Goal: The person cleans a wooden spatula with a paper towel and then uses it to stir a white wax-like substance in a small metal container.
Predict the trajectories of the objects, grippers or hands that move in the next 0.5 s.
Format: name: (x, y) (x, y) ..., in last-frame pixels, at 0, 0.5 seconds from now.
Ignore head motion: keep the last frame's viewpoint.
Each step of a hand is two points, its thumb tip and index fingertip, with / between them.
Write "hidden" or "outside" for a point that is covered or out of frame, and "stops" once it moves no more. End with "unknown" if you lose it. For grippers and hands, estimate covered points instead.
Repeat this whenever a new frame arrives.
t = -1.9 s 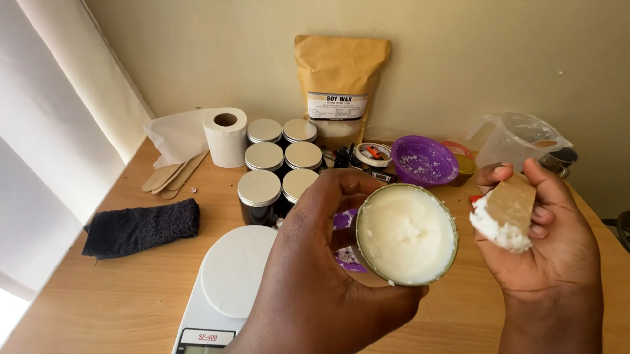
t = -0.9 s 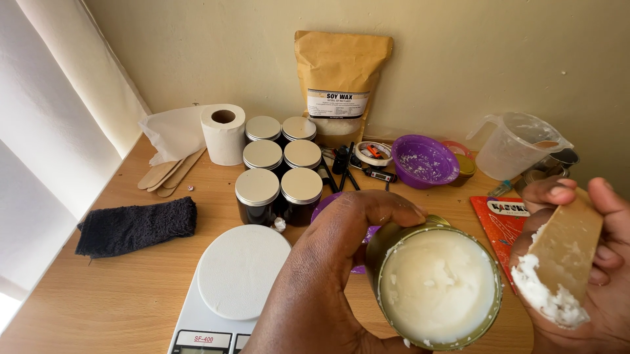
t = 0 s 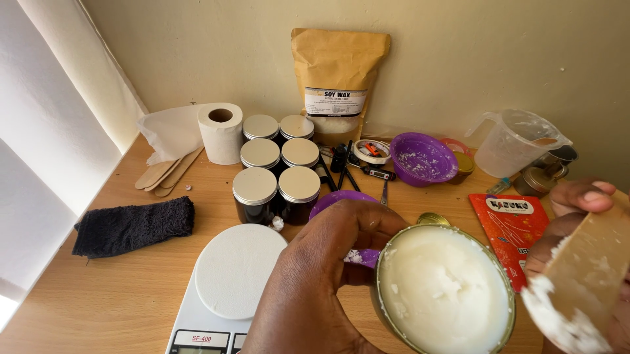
small round jar of white wax: (444, 290) (410, 259)
flat wooden spatula: (588, 275) (535, 212)
left hand: (449, 345)/(400, 227) (438, 314)/(386, 224)
right hand: (615, 197)/(609, 188) outside/(629, 175)

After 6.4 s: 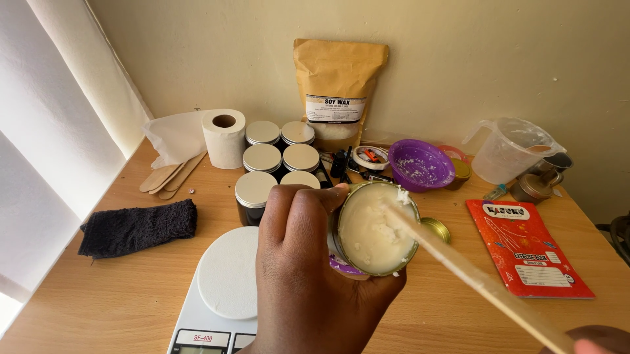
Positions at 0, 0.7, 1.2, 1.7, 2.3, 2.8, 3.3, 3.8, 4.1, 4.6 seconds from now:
small round jar of white wax: (376, 228) (388, 231) (366, 213) (340, 194) (330, 188) (327, 187) (324, 187) (327, 188) stops
flat wooden spatula: hidden hidden (515, 279) (489, 245) (459, 219) (469, 207) (457, 219) (429, 233) (418, 234) (434, 221)
left hand: (396, 258)/(344, 200) (403, 263)/(356, 197) (385, 242)/(335, 188) (358, 217)/(320, 180) (349, 210)/(312, 175) (345, 208)/(307, 176) (342, 209)/(307, 177) (339, 213)/(309, 176) (345, 214)/(312, 181) (350, 212)/(320, 176)

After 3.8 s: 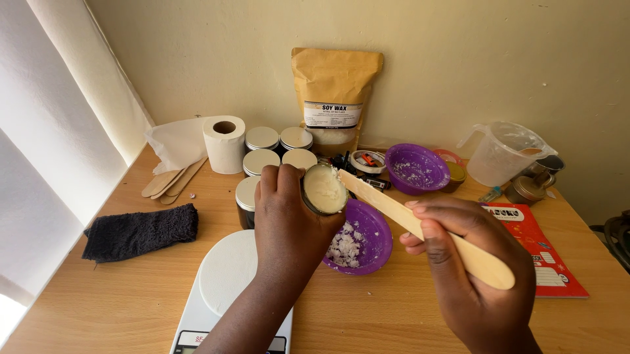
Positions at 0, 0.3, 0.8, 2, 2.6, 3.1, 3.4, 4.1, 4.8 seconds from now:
small round jar of white wax: (324, 189) (326, 190) (328, 188) (348, 198) (340, 195) (343, 197) (341, 194) (353, 196) (347, 190)
flat wooden spatula: (418, 227) (407, 228) (423, 216) (438, 246) (422, 233) (427, 229) (443, 235) (460, 217) (424, 200)
left hand: (335, 213)/(306, 178) (341, 213)/(310, 182) (346, 211)/(317, 177) (347, 221)/(344, 172) (342, 220)/(335, 169) (343, 222)/(338, 171) (338, 220)/(336, 167) (356, 219)/(346, 169) (329, 204)/(353, 169)
right hand: (430, 228)/(417, 217) (413, 237)/(404, 219) (434, 231)/(418, 225) (447, 257)/(435, 265) (435, 236)/(419, 249) (449, 230)/(426, 242) (467, 230)/(439, 244) (502, 206)/(465, 221) (431, 193)/(419, 206)

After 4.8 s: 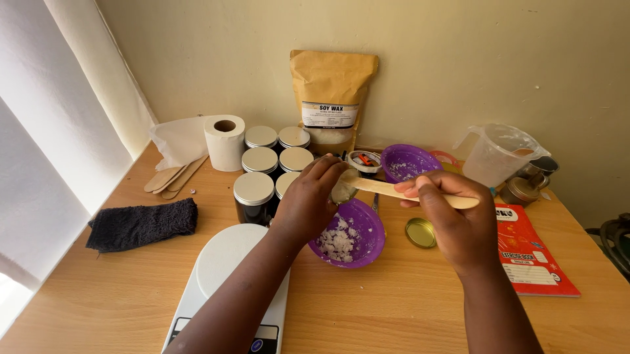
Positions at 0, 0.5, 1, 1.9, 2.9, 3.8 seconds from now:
small round jar of white wax: (342, 186) (345, 185) (345, 181) (339, 181) (356, 190) (339, 186)
flat wooden spatula: (411, 193) (416, 190) (414, 195) (420, 198) (399, 211) (440, 199)
left hand: (325, 200)/(347, 166) (319, 183)/(354, 165) (318, 186)/(353, 163) (324, 192)/(343, 163) (334, 192)/(364, 177) (329, 208)/(338, 166)
right hand: (418, 186)/(407, 199) (425, 178)/(412, 192) (423, 186)/(411, 199) (437, 184)/(418, 199) (402, 202)/(401, 222) (462, 175)/(439, 198)

